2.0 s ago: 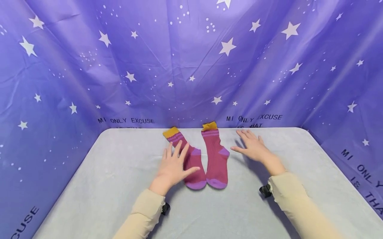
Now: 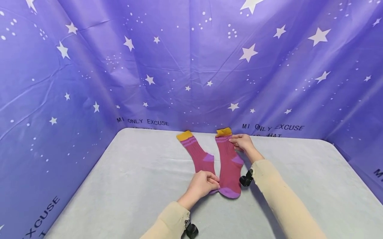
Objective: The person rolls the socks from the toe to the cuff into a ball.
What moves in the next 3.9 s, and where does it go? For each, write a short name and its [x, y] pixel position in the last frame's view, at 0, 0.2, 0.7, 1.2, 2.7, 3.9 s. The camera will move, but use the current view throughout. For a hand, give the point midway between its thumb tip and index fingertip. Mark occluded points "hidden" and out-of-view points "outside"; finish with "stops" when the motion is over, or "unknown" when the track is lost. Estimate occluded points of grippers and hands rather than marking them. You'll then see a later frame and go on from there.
pink sock with yellow cuff: [229, 163] [230, 163] [225, 162] [209, 159] [200, 162] [202, 163]
left hand: [222, 185] [222, 185] [219, 184] [207, 185] [199, 183] [207, 193]
right hand: [233, 139] [233, 137] [228, 131] [206, 131] [208, 154] [217, 164]

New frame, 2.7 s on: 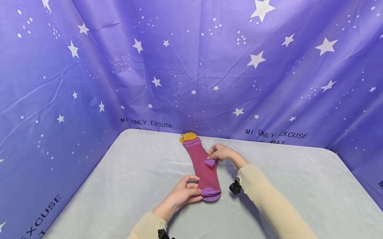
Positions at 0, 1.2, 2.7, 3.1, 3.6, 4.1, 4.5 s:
left hand: [203, 186] [211, 197] [205, 194] [206, 188] [204, 185] [206, 190] [204, 192]
right hand: [211, 158] [221, 168] [222, 194] [219, 191] [220, 185] [221, 189] [221, 189]

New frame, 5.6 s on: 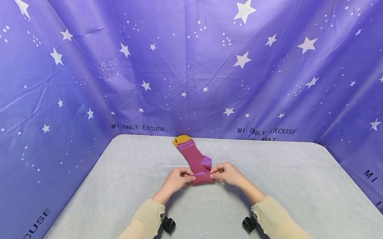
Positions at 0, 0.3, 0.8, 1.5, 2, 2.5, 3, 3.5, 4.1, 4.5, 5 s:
pink sock with yellow cuff: [196, 162] [196, 162] [195, 161] [193, 159] [192, 167] [193, 172] [194, 172] [194, 172] [194, 170] [193, 169] [191, 170]
left hand: [197, 179] [196, 178] [199, 182] [195, 177] [190, 182] [191, 184] [191, 181] [195, 188] [195, 181] [194, 181] [190, 179]
right hand: [213, 177] [214, 176] [212, 179] [210, 175] [206, 179] [207, 182] [210, 181] [209, 179] [207, 185] [207, 181] [204, 179]

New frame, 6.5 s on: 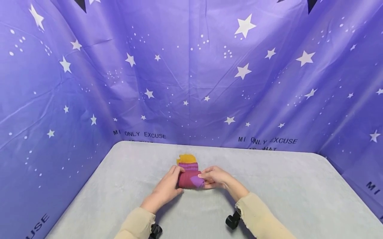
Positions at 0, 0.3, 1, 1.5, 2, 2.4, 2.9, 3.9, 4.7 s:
pink sock with yellow cuff: [190, 175] [190, 173] [188, 174] [189, 173] [190, 170] [191, 166] [193, 164] [205, 172] [203, 167]
left hand: [186, 183] [187, 180] [185, 177] [186, 174] [187, 171] [188, 170] [193, 167] [206, 172] [204, 167]
right hand: [201, 178] [200, 173] [195, 175] [198, 169] [196, 173] [194, 167] [204, 163] [217, 171] [213, 171]

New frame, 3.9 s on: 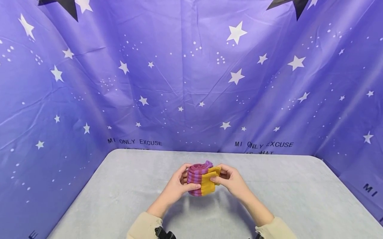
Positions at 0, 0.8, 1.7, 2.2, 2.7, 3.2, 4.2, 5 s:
pink sock with yellow cuff: [202, 179] [199, 173] [199, 175] [204, 180] [205, 184] [204, 185] [200, 175] [191, 175]
left hand: [202, 178] [201, 173] [199, 175] [204, 182] [206, 186] [204, 186] [200, 178] [192, 172]
right hand: [213, 177] [210, 177] [213, 173] [220, 164] [213, 173] [215, 174] [215, 171] [206, 180]

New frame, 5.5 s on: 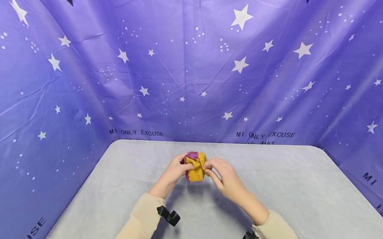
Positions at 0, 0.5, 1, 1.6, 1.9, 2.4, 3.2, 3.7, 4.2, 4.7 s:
pink sock with yellow cuff: [195, 166] [199, 166] [200, 166] [200, 166] [204, 170] [207, 175] [206, 172] [204, 170] stops
left hand: [199, 164] [202, 162] [203, 161] [202, 162] [205, 168] [211, 174] [212, 167] [209, 167] [206, 165] [206, 163]
right hand: [207, 170] [205, 170] [209, 169] [213, 164] [220, 156] [214, 162] [218, 160] [219, 166] [209, 173] [211, 168]

